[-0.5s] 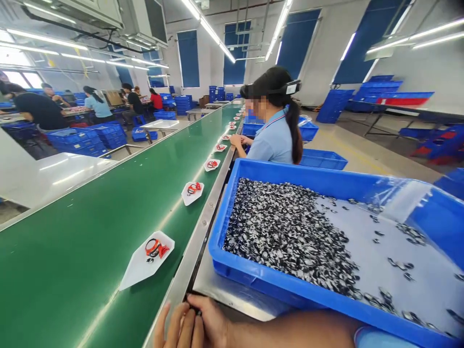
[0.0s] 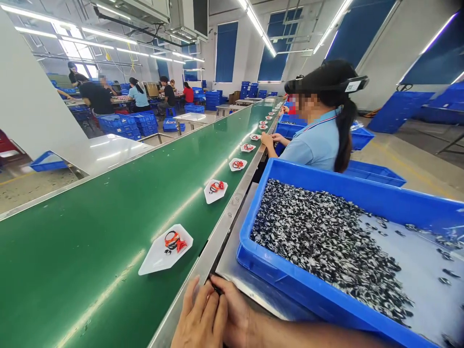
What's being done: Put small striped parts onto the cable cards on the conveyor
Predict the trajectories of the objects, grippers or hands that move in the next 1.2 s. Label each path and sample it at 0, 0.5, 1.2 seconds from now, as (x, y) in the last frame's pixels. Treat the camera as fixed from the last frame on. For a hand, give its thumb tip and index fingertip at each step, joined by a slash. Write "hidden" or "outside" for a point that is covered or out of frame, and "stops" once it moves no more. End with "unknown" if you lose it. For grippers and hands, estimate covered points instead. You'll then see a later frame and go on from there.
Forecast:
left hand: (217, 312)/(227, 299) (225, 302)/(231, 285) (202, 212)/(202, 215)
right hand: (210, 277)/(204, 285) (207, 276)/(215, 288) (210, 275)/(211, 286)

